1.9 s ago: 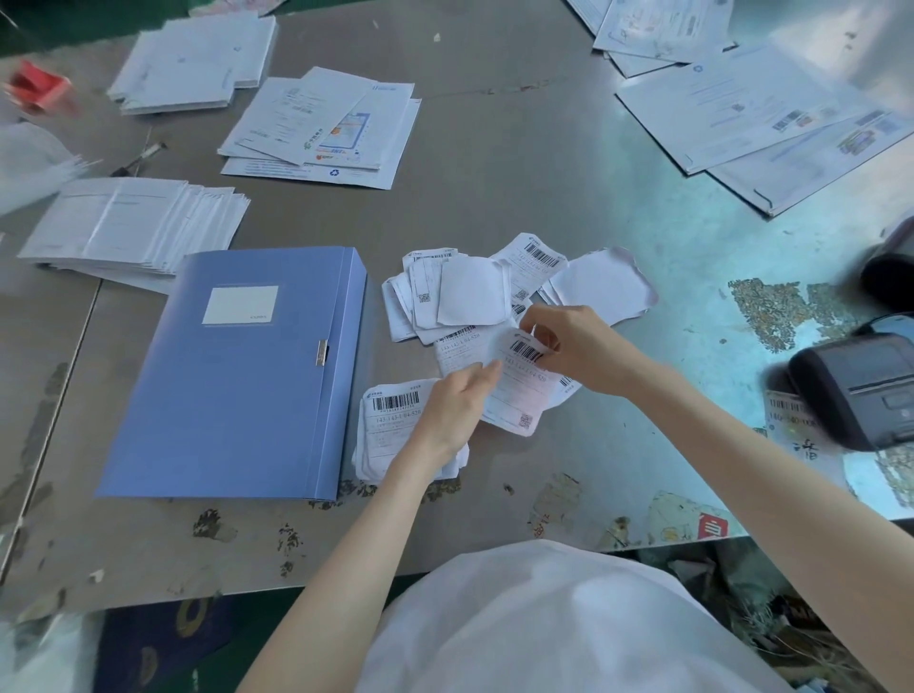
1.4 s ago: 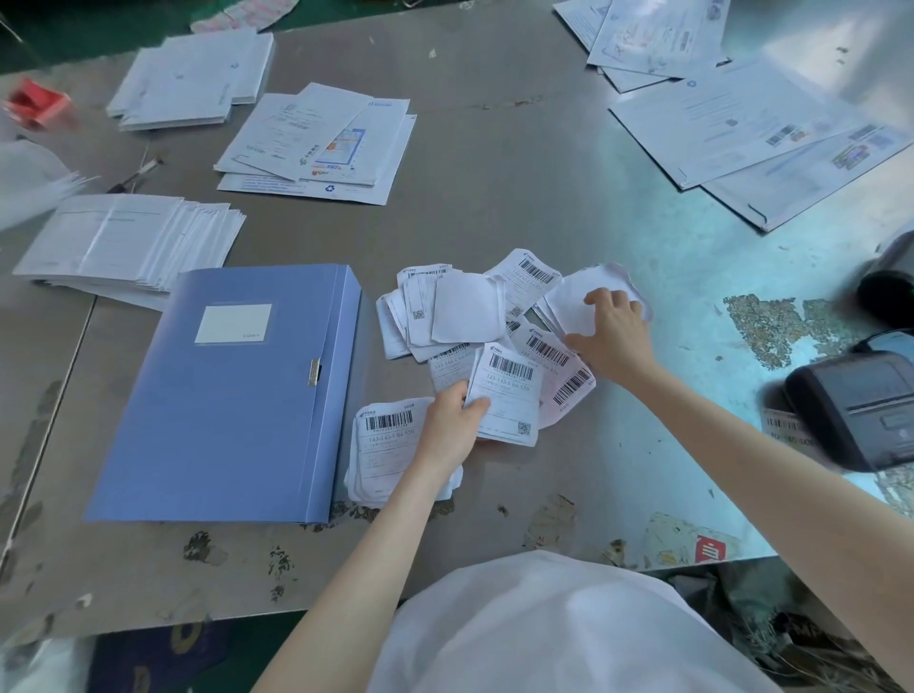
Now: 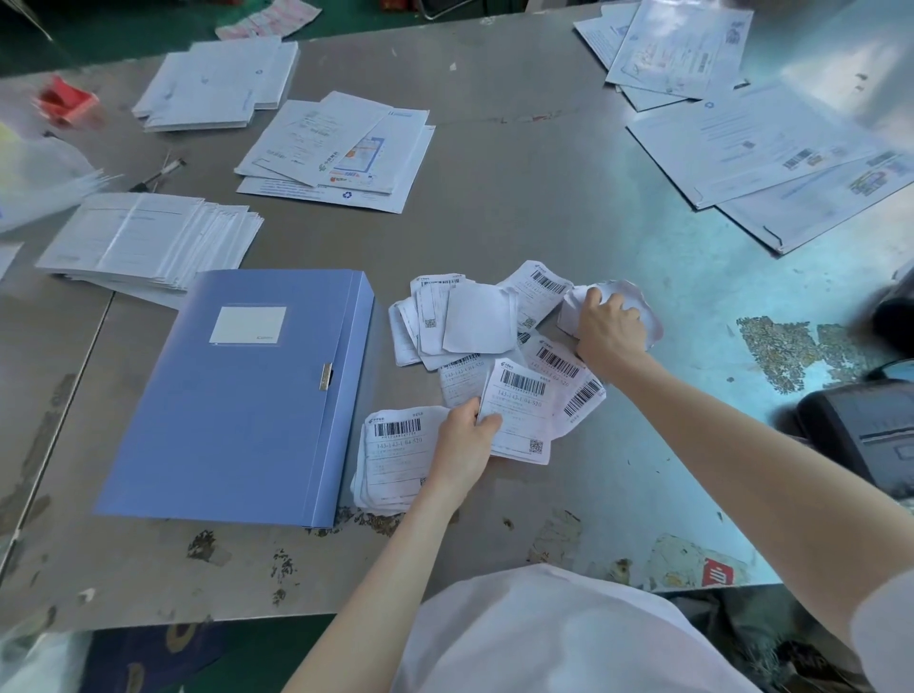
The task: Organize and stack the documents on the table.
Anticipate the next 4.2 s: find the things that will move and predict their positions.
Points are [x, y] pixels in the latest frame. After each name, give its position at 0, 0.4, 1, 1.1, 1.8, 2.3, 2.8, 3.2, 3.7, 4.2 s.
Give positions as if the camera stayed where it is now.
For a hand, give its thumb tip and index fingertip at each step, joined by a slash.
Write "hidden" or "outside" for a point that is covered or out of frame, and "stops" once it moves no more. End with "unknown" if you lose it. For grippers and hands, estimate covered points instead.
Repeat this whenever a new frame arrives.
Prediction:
small bunch of barcode labels: [517, 412] [520, 415] [531, 425] [533, 431] [500, 437] [469, 428] [393, 465] [363, 480] stops
thick bunch of barcode labels: [611, 309] [613, 300] [649, 327] [630, 342] [561, 410] [541, 419] [489, 420] [489, 423] [532, 456] [485, 439]
left hand: [496, 416]/[509, 407] [499, 420]/[505, 421] [507, 429]/[516, 423] [509, 436]/[520, 421] [497, 437]/[502, 413] [463, 436]/[477, 415] [390, 488]/[380, 445] [453, 424]/[442, 453] [485, 466]/[499, 464] [420, 425]/[417, 454]
right hand: [593, 342]/[600, 307] [633, 332]/[637, 303] [635, 358]/[659, 324] [617, 373]/[630, 332] [583, 426]/[580, 401] [567, 447]/[558, 412] [515, 437]/[504, 406] [520, 438]/[507, 407] [558, 467]/[551, 438] [528, 432]/[520, 410]

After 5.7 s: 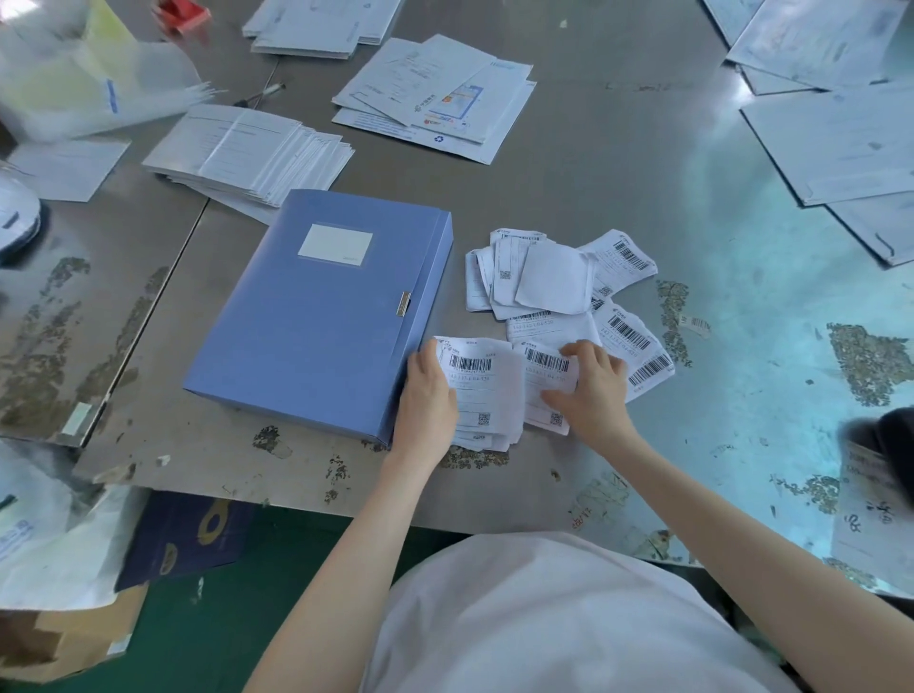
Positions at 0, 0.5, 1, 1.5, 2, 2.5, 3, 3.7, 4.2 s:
white barcode label: [547, 386] [562, 373] [529, 368] [471, 380] stops
white barcode label: [550, 330] [550, 330] [550, 330] [550, 330] [550, 330] [558, 322] [636, 354] [659, 377] [643, 380]
white barcode label: hidden hidden hidden [617, 368] [617, 368] [624, 372] [672, 385] [683, 418] [670, 412]
left hand: [445, 387]/[436, 339] [473, 395]/[473, 376] [482, 357]/[490, 358] [436, 399]/[437, 386] [556, 364]/[549, 351] [547, 370]/[558, 351] [597, 371]/[625, 372] [597, 395]/[626, 380] [588, 379]/[618, 359]
right hand: [548, 393]/[562, 353] [595, 363]/[590, 338] [563, 341]/[573, 322] [597, 352]/[599, 334] [653, 359]/[674, 338] [638, 361]/[659, 349] [678, 355]/[678, 338] [685, 367]/[695, 357] [672, 373]/[685, 363]

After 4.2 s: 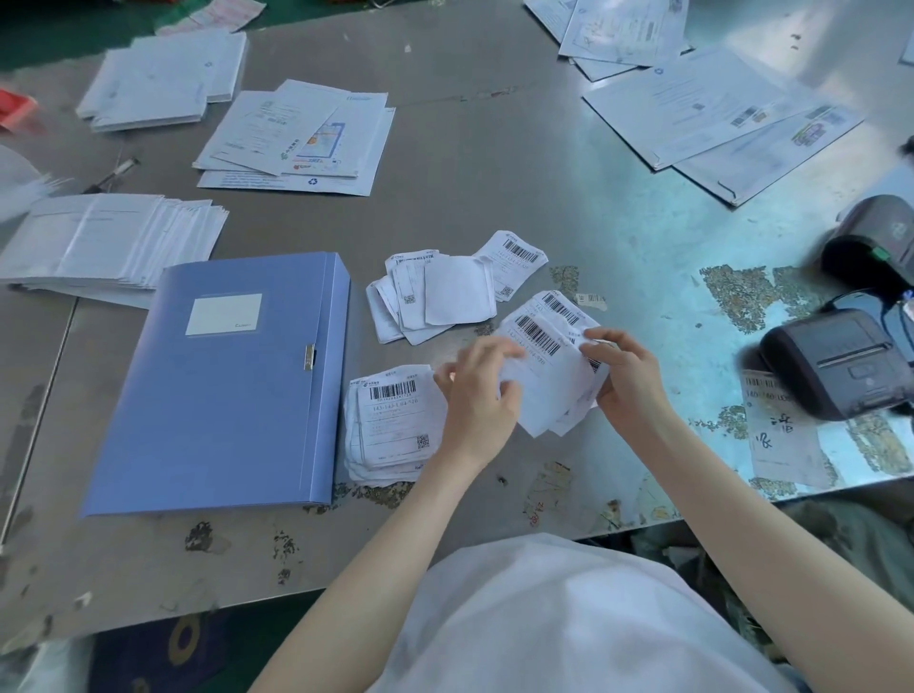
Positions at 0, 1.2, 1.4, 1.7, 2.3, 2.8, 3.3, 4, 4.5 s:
white barcode label: [546, 372] [510, 383] [509, 384] [511, 393] [489, 389] [394, 419] [411, 414] hidden hidden
white barcode label: [578, 393] [611, 337] [595, 353] [565, 402] [505, 389] [400, 418] [395, 407] stops
white barcode label: hidden [569, 387] [569, 387] [569, 387] [569, 387] [569, 387] [569, 387] [587, 357] [601, 343]
left hand: [503, 381]/[526, 355] [478, 361]/[475, 359] [485, 357]/[482, 355] [498, 359]/[509, 367] [466, 375]/[475, 366] [365, 432]/[344, 416] [411, 419]/[414, 403] [529, 343]/[510, 314] [513, 341]/[519, 323]
right hand: [579, 353]/[586, 341] [625, 317]/[639, 291] [595, 322]/[598, 291] [544, 360]/[536, 336] [529, 348]/[542, 319] [442, 390]/[440, 366] [520, 356]/[523, 335] [605, 384]/[603, 350] [646, 336]/[620, 318]

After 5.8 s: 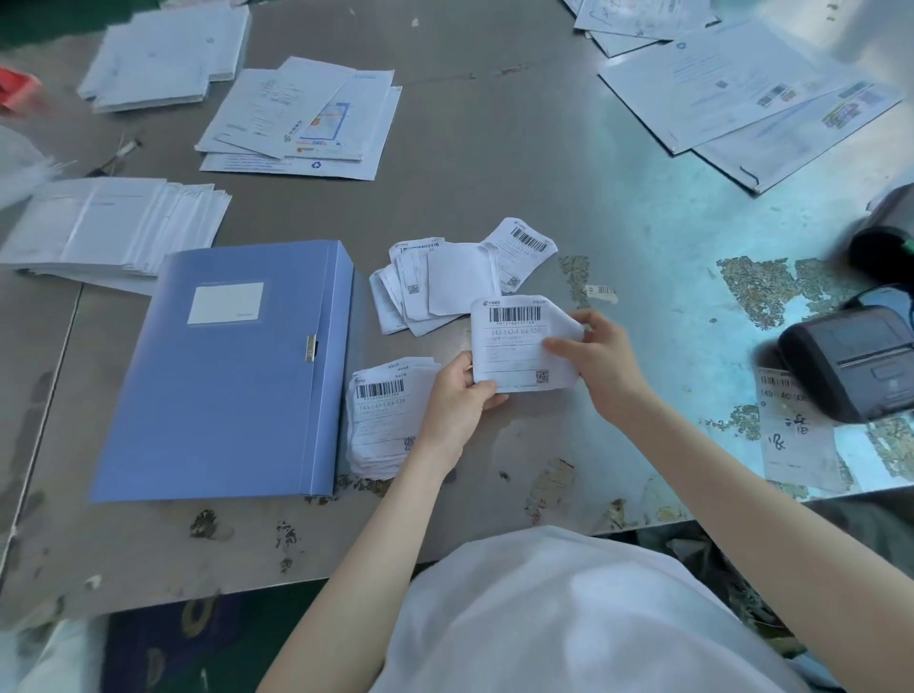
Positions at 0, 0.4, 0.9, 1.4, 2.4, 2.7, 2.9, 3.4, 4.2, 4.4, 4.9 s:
white barcode label: [517, 344] [442, 384] [411, 407] stops
white barcode label: [531, 344] [461, 381] [434, 410] hidden hidden hidden hidden hidden hidden hidden hidden
bunch of blank-backed labels: [461, 279] [461, 279] [461, 279] [461, 279] [462, 273] [472, 266] [482, 262] [508, 268] [535, 317] [533, 323] [537, 328]
small bunch of barcode labels: [414, 280] [414, 280] [414, 280] [414, 280] [414, 280] [414, 280] [414, 280] [414, 280] [467, 269] [462, 265] [497, 256]
left hand: [492, 383]/[502, 357] [403, 405]/[410, 408] [376, 426]/[359, 400] [415, 332]/[415, 319] [450, 284]/[419, 269] [468, 276]/[445, 251] [498, 280]/[466, 241] [485, 289]/[466, 270] [451, 302]/[421, 264] [436, 290]/[427, 269] [493, 295]/[481, 287]
right hand: [543, 347]/[553, 327] [474, 381]/[487, 339] [457, 386]/[451, 343] [511, 310]/[513, 288] [481, 287]/[485, 266] [483, 270]/[485, 272] [495, 247]/[482, 273] [518, 287]/[508, 270] [552, 334]/[570, 267] [552, 351]/[558, 285] [533, 294]/[544, 280]

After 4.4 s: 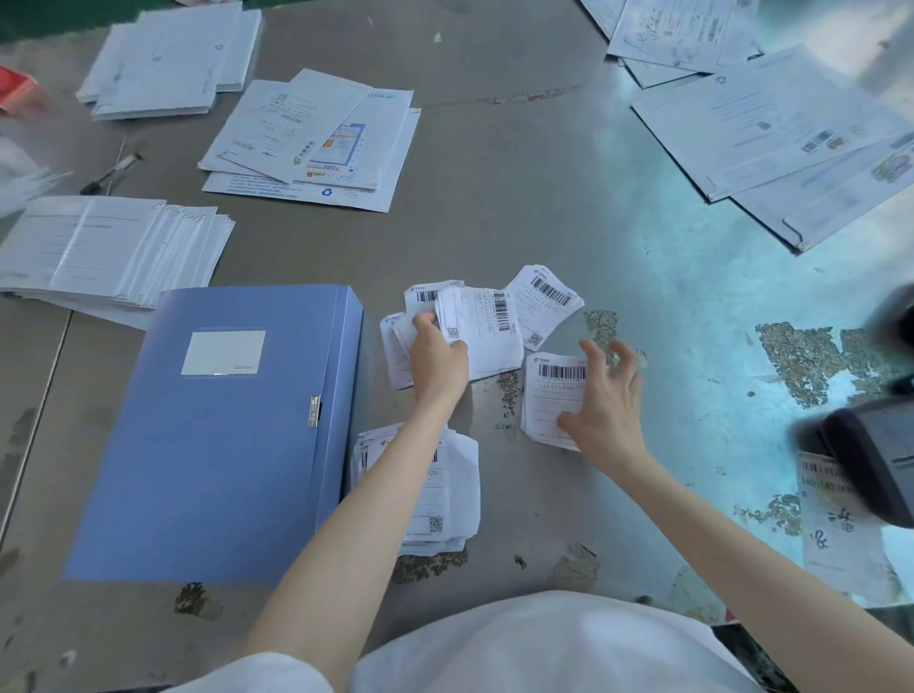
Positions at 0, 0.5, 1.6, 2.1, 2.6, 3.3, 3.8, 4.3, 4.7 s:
bunch of blank-backed labels: [557, 400] [568, 420] stops
small bunch of barcode labels: [481, 330] [525, 339] [589, 397] [589, 397] [589, 397] hidden hidden hidden hidden
small bunch of barcode labels: [543, 303] [543, 303] [540, 302] [544, 284] [568, 366] [565, 406] [565, 406] hidden hidden
white barcode label: [431, 344] [431, 344] [431, 344] [431, 344] [431, 344] [451, 339] [515, 340] [581, 398] [573, 393]
left hand: [449, 345]/[439, 320] [513, 359]/[499, 349] [522, 323]/[495, 289] [522, 304]/[516, 316] [536, 375]/[528, 368] [442, 378]/[425, 330] [491, 361]/[493, 348] [465, 345]/[437, 327] [443, 347]/[428, 307]
right hand: [572, 419]/[581, 347] [556, 360]/[568, 344] [611, 399]/[613, 363] [603, 341]/[611, 339] [598, 371]/[605, 355] [612, 401]/[607, 361] [546, 362]/[558, 354] [619, 375]/[603, 358] [621, 383]/[615, 358]

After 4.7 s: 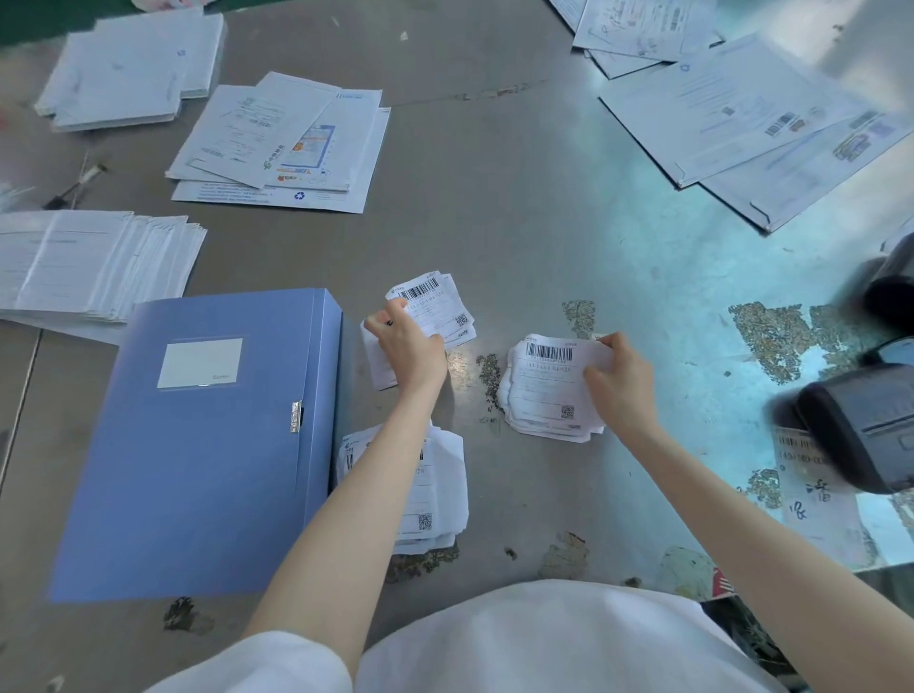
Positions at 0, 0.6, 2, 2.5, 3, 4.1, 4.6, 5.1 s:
stack of barcode labels: [411, 489] [411, 489] [411, 489] [411, 489] [411, 489] [416, 508] [512, 471] [590, 450]
bunch of blank-backed labels: [550, 400] [550, 400] [566, 401] [568, 387] [507, 442] hidden hidden hidden
thin bunch of barcode labels: [383, 353] [369, 357] [545, 387] hidden hidden hidden hidden hidden
small bunch of barcode labels: [434, 310] [407, 340] [563, 384] [565, 389] [502, 458] hidden hidden hidden
left hand: [424, 345]/[406, 306] [409, 371]/[369, 341] [534, 375]/[511, 366] [538, 395]/[526, 359] [466, 402]/[461, 392] [387, 487]/[359, 470] [486, 457]/[474, 438] [559, 460]/[546, 413]
right hand: [601, 370]/[594, 346] [592, 386]/[598, 345] [581, 400]/[594, 362] [571, 402]/[579, 366] [531, 410]/[527, 389] [450, 499]/[459, 438] [516, 469]/[537, 419] [601, 460]/[630, 394]

